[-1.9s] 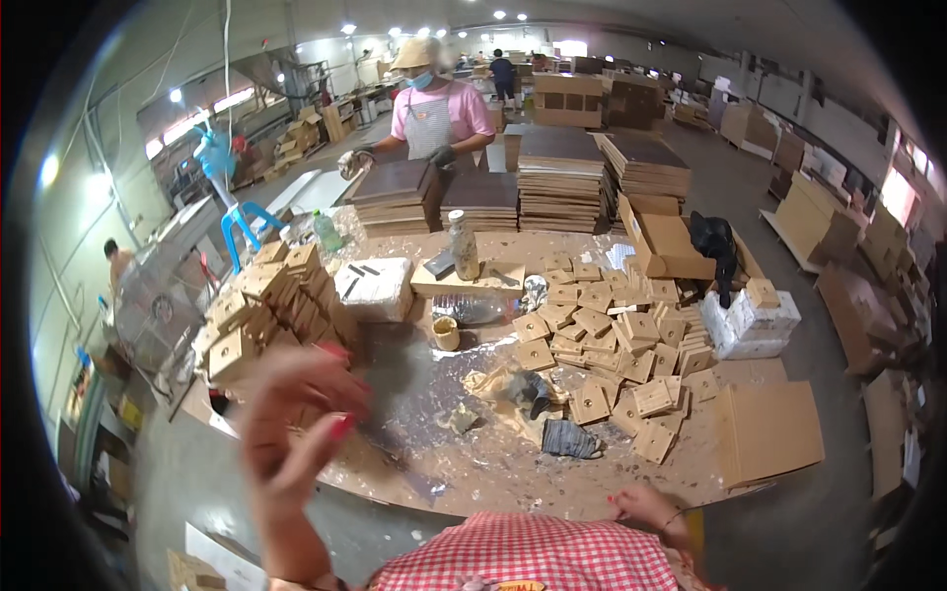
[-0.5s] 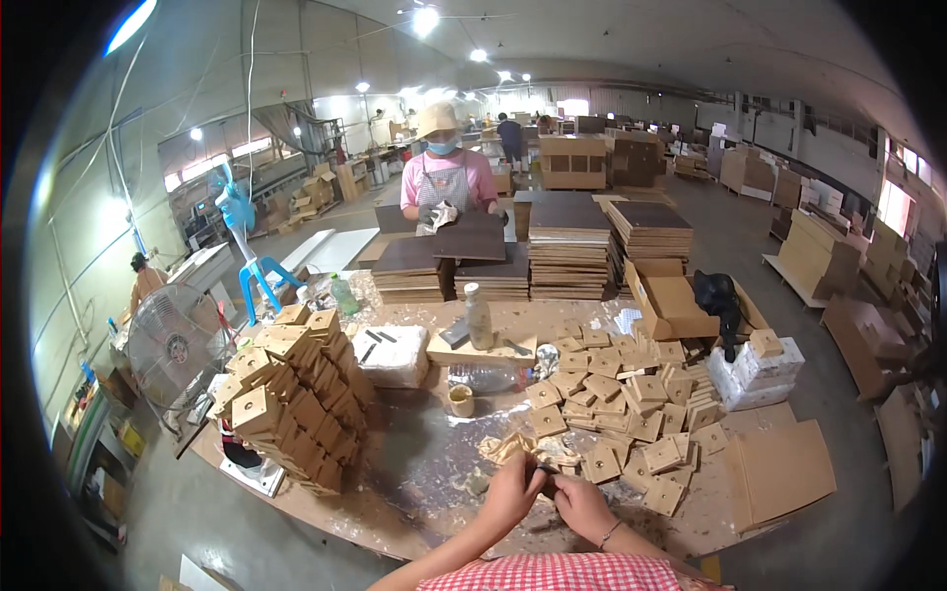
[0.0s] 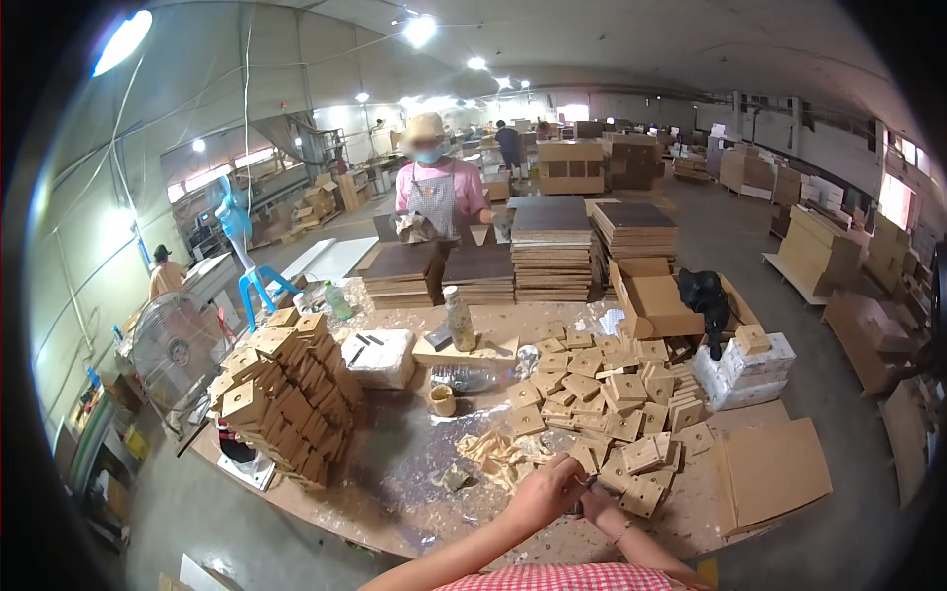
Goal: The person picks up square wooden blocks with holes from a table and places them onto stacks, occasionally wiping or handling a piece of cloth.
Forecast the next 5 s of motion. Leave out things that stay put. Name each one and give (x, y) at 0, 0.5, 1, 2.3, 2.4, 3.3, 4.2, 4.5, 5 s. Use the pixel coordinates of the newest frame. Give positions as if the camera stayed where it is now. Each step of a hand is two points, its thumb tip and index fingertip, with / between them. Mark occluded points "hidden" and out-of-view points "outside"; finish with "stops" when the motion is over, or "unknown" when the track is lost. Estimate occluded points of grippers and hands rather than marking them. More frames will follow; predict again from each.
left hand: (582, 492)/(577, 478) (578, 493)/(572, 485) (586, 486)/(574, 475) (593, 533)/(579, 526) (593, 537)/(582, 530) (593, 525)/(593, 514) (601, 526)/(586, 518) (604, 519)/(590, 511) (605, 541)/(599, 537)
right hand: (571, 489)/(564, 489) (582, 479)/(570, 476) (589, 453)/(572, 445) (594, 446)/(582, 423) (583, 457)/(574, 434) (561, 488)/(576, 458) (559, 507)/(566, 473) (553, 511)/(563, 481) (567, 492)/(571, 470)

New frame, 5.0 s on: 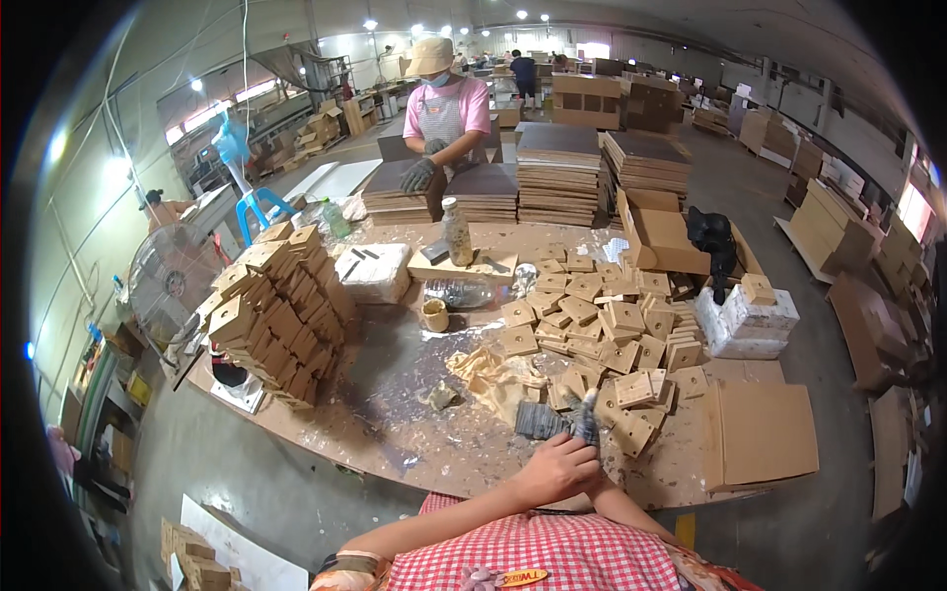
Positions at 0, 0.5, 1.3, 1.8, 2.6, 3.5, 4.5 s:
left hand: (593, 478)/(587, 472) (587, 486)/(579, 477) (593, 499)/(578, 491) (583, 469)/(579, 460) (584, 511)/(578, 502) (538, 404)/(536, 414) (569, 446)/(559, 428)
right hand: (559, 419)/(565, 397) (587, 400)/(590, 384) (573, 402)/(570, 391) (615, 385)/(574, 374) (649, 385)/(618, 366) (576, 439)/(591, 409) (582, 429)/(586, 421)

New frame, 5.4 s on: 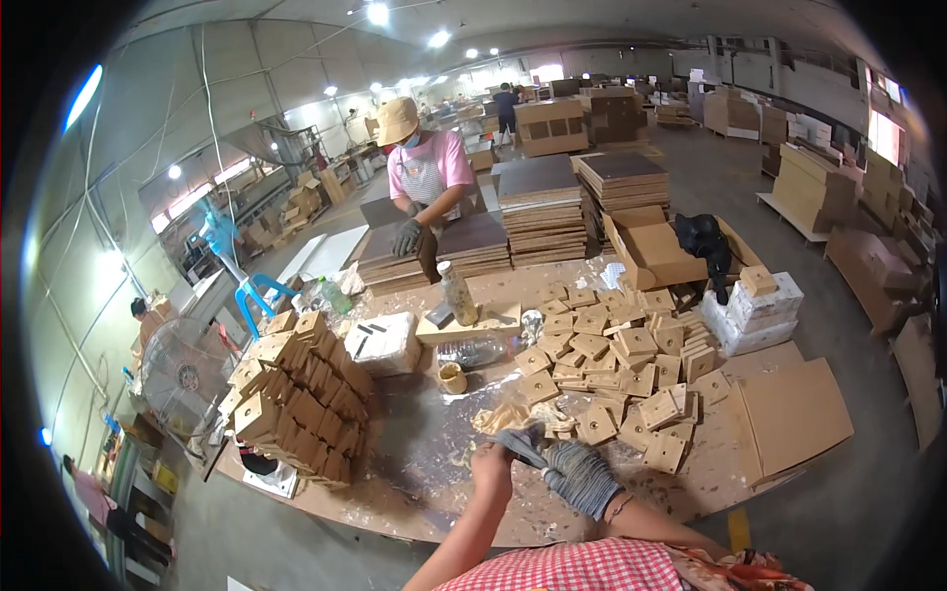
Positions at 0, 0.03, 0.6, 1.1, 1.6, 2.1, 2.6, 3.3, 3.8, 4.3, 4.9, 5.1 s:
left hand: (510, 433)/(517, 429) (505, 436)/(512, 431) (524, 471)/(528, 461) (527, 465)/(534, 461) (523, 458)/(527, 456) (532, 466)/(528, 467) (538, 440)/(555, 437) (518, 428)/(532, 423) (503, 415)/(516, 401) (489, 393)/(501, 365) (525, 422)/(535, 414) (533, 433)/(538, 431)
right hand: (548, 469)/(552, 459) (546, 466)/(552, 457) (490, 462)/(498, 456) (541, 446)/(543, 443) (541, 440)/(538, 443) (535, 451)/(539, 441) (555, 436)/(553, 427) (513, 475)/(516, 458) (506, 483)/(507, 462) (521, 436)/(533, 432) (505, 472)/(511, 461) (523, 439)/(527, 431)

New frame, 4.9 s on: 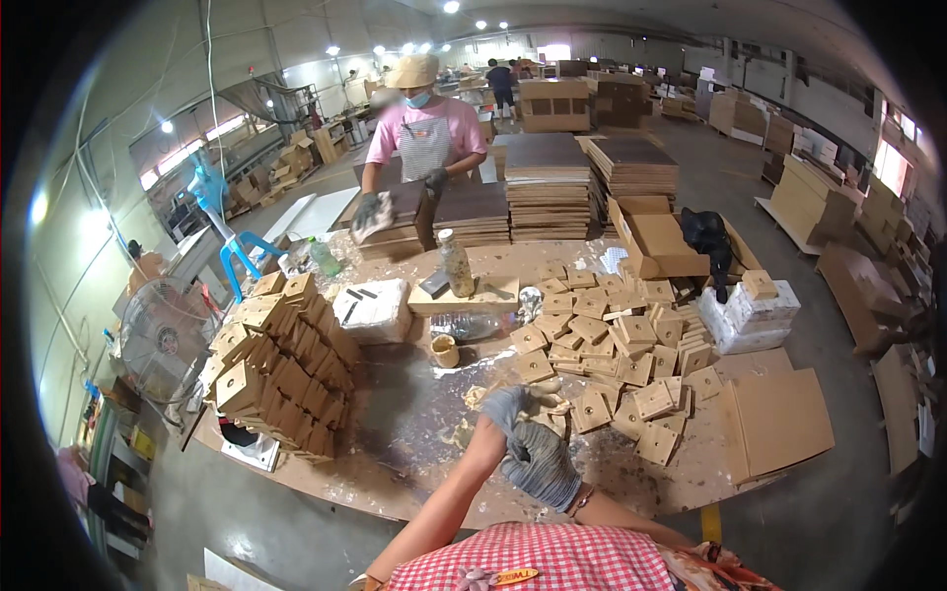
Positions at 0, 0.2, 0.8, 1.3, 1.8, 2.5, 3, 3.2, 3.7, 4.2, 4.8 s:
left hand: (528, 407)/(537, 399) (531, 417)/(536, 415) (530, 416)/(529, 415) (478, 392)/(507, 377) (471, 403)/(475, 372) (460, 396)/(465, 384) (492, 409)/(480, 401) (497, 422)/(478, 400) (541, 448)/(535, 420) (496, 371)/(526, 357) (437, 384)/(451, 366)
right hand: (505, 458)/(513, 447) (524, 424)/(529, 416) (497, 475)/(492, 469) (496, 443)/(503, 428) (483, 440)/(496, 416) (473, 484)/(480, 474) (487, 455)/(479, 448) (494, 445)/(491, 432) (508, 453)/(504, 435) (546, 449)/(542, 425) (502, 481)/(505, 465)

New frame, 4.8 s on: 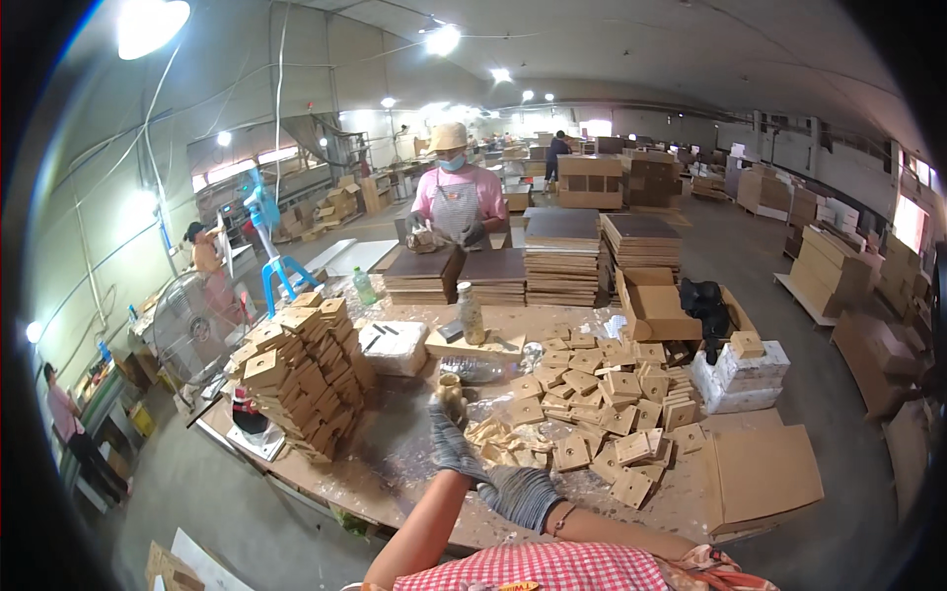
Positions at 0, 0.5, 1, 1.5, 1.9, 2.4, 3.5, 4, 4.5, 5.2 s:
small crumpled tan wiping scrap: (457, 458) (457, 458) (457, 458) (457, 458) (449, 453) (522, 467) (609, 460) (622, 510) (648, 495) (650, 501)
left hand: (436, 394)/(451, 386) (418, 473)/(427, 469) (405, 520)/(408, 511) (456, 479)/(444, 462) (458, 458)/(451, 450) (498, 474)/(510, 478) (409, 487)/(415, 507) (405, 486)/(410, 505) (482, 474)/(484, 472) (578, 466)/(567, 465)
right hand: (477, 487)/(483, 477) (421, 534)/(415, 530) (470, 543)/(461, 541) (537, 526)/(528, 524) (554, 501)/(544, 499) (538, 477)/(525, 472) (621, 468)/(605, 461) (641, 517)/(620, 513) (666, 501)/(644, 493) (664, 512)/(647, 502)

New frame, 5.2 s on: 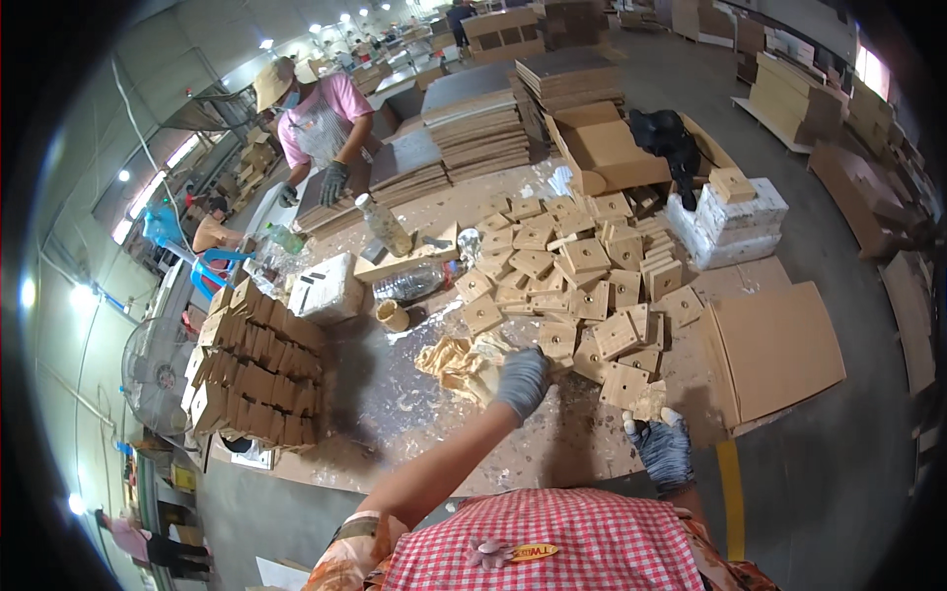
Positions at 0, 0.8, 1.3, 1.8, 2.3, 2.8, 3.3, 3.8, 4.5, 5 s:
small crumpled tan wiping scrap: (648, 402) (543, 393) (503, 410) (516, 399) (522, 388) (495, 364) (492, 381) (490, 389) (510, 376) (494, 368)
square wooden block with holes: (556, 341) (322, 474) (346, 534) (384, 463) (437, 416) (454, 406) (430, 394) (447, 403) (461, 407) (463, 401)
left hand: (556, 370)/(543, 370) (318, 485)/(323, 475) (344, 544)/(348, 537) (367, 470)/(382, 464) (429, 420)/(444, 415) (440, 406)/(457, 397) (420, 400)/(436, 393) (438, 408)/(447, 397) (455, 403)/(463, 392) (458, 402)/(469, 396)
right hand: (668, 410)/(646, 399) (558, 389)/(542, 386) (511, 402)/(502, 404) (528, 388)/(514, 388) (537, 387)/(528, 372) (505, 384)/(488, 360) (510, 394)/(494, 377) (514, 397)/(497, 376) (534, 374)/(519, 367) (512, 386)/(501, 360)

